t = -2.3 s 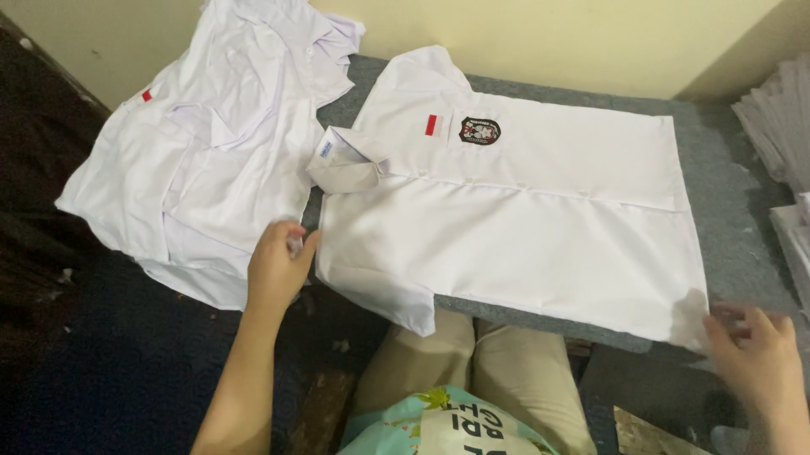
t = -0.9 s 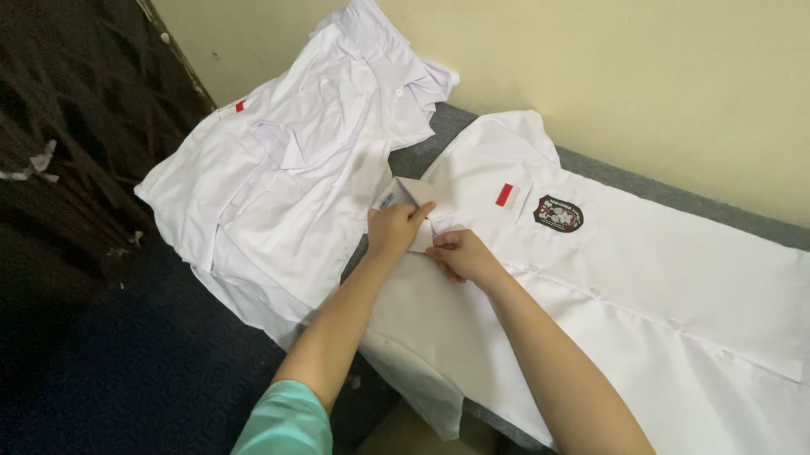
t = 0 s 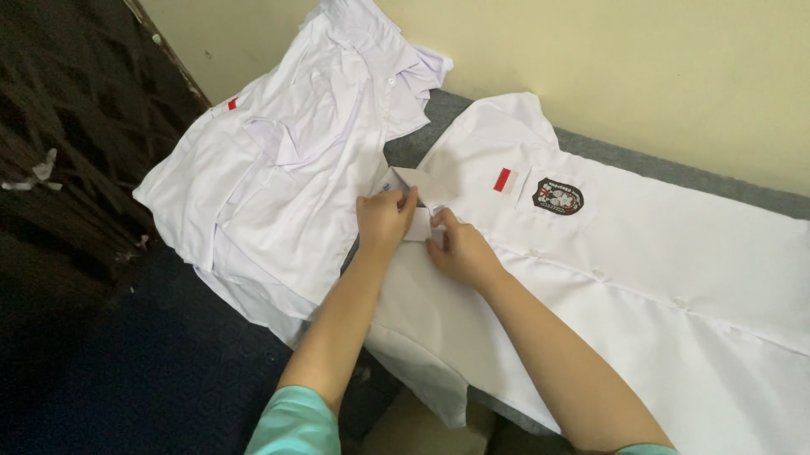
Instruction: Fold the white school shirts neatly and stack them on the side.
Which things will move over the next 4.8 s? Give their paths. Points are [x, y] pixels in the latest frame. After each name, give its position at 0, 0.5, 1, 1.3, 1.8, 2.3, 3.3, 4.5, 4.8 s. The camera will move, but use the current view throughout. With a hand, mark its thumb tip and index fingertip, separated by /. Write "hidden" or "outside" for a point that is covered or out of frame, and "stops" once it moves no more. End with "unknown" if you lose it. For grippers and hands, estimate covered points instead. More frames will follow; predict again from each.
left hand: [417, 189]/[405, 210] [408, 187]/[397, 214] [387, 184]/[379, 212] [396, 186]/[385, 212] [402, 193]/[391, 213] [412, 163]/[404, 193] [422, 186]/[423, 196] [421, 175]/[411, 182] [431, 180]/[425, 188]
right hand: [432, 245]/[435, 229] [435, 242]/[436, 235] [433, 241]/[434, 234] [430, 242]/[433, 233] [432, 241]/[432, 234] [439, 216]/[448, 199] [431, 231]/[426, 211] [429, 244]/[423, 223] [444, 230]/[448, 202]

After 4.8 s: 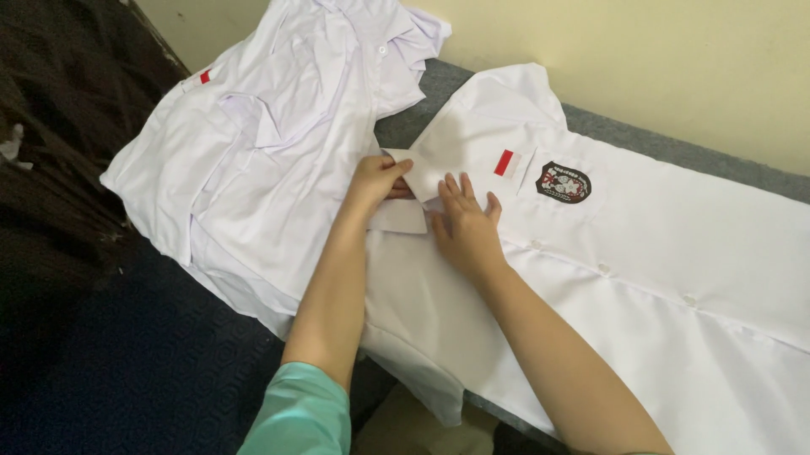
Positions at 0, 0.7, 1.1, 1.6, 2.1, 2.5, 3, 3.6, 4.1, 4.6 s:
white school shirt with chest badge: [578, 268] [580, 266] [580, 267] [581, 268] [583, 271] [580, 270] [571, 265] [570, 262] [539, 377] [658, 174]
left hand: [421, 161]/[415, 169] [408, 152]/[402, 157] [405, 150]/[405, 158] [427, 177]/[418, 182] [438, 200]/[420, 208] [433, 192]/[421, 196] [375, 251]/[363, 240] [360, 230]/[354, 249] [260, 330]/[276, 312] outside
right hand: [435, 216]/[440, 185] [406, 232]/[416, 196] [406, 232]/[417, 196] [450, 209]/[453, 192] [431, 214]/[442, 213] [446, 212]/[447, 207] [739, 327]/[769, 317] [804, 447]/outside unknown

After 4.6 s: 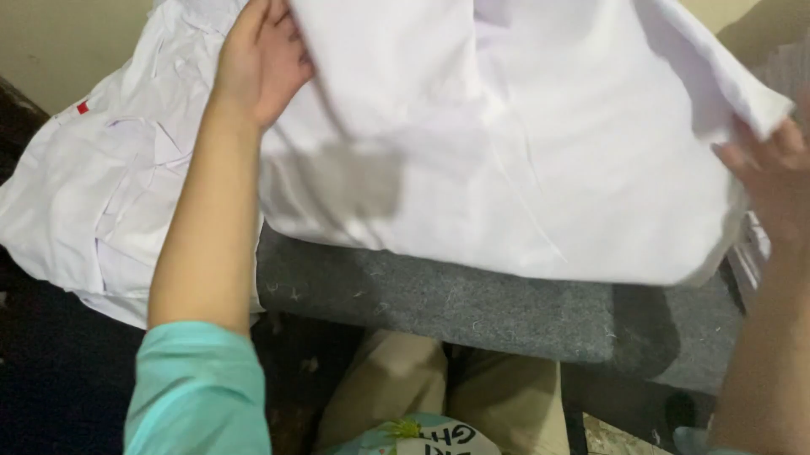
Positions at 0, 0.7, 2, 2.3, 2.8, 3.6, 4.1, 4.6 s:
white school shirt with chest badge: [500, 139] [472, 157] [475, 213] [477, 223] [473, 248] [459, 258] [465, 258] [464, 251]
left hand: outside [317, 176]/[310, 186] [292, 306]/[298, 305] [315, 259]/[308, 274] [376, 111]/[377, 143] [350, 110]/[342, 126] [337, 104]/[327, 125] [412, 144]/[367, 133]
right hand: [808, 117]/outside [633, 238]/[638, 241] [704, 329]/[718, 319] [705, 313]/[714, 308] [649, 204]/[644, 211] [625, 156]/[637, 163] [634, 161]/[642, 172] [553, 148]/[585, 145]

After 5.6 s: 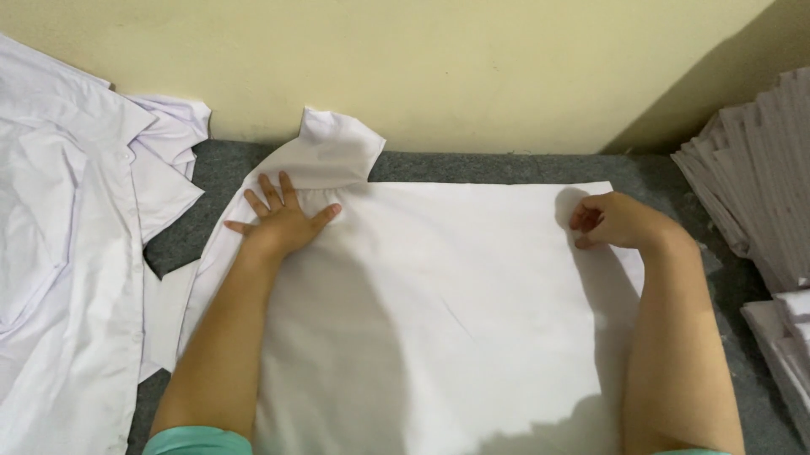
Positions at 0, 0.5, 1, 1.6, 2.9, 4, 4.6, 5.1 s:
left hand: [339, 203]/[278, 173] [419, 251]/[395, 197] [442, 251]/[434, 206] [452, 264]/[445, 222] [364, 247]/[355, 214] [277, 374]/[257, 343] [217, 367]/[192, 349] [215, 372]/[193, 354]
right hand: [582, 242]/[575, 234] [603, 201]/[599, 212] [600, 156]/[615, 173] [444, 181]/[441, 179] [569, 228]/[577, 207] [524, 368]/[528, 332] [459, 389]/[456, 387] [453, 451]/[449, 445]

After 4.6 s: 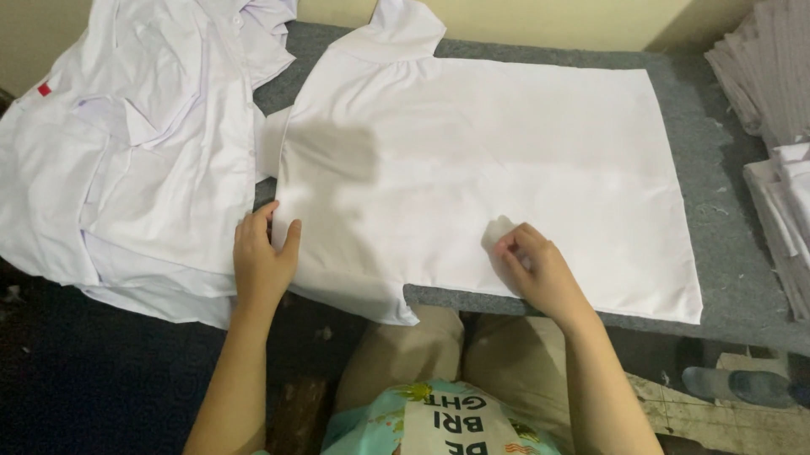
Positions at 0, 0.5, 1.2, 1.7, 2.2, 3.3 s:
left hand: [296, 220]/[276, 204] [294, 224]/[277, 208] [292, 244]/[288, 244] [317, 236]/[287, 212] [301, 241]/[273, 211] [308, 258]/[313, 258]
right hand: [500, 257]/[497, 256] [492, 301]/[489, 297] [776, 276]/[770, 302] [540, 247]/[535, 245] [387, 253]/[388, 254] [453, 233]/[449, 234]

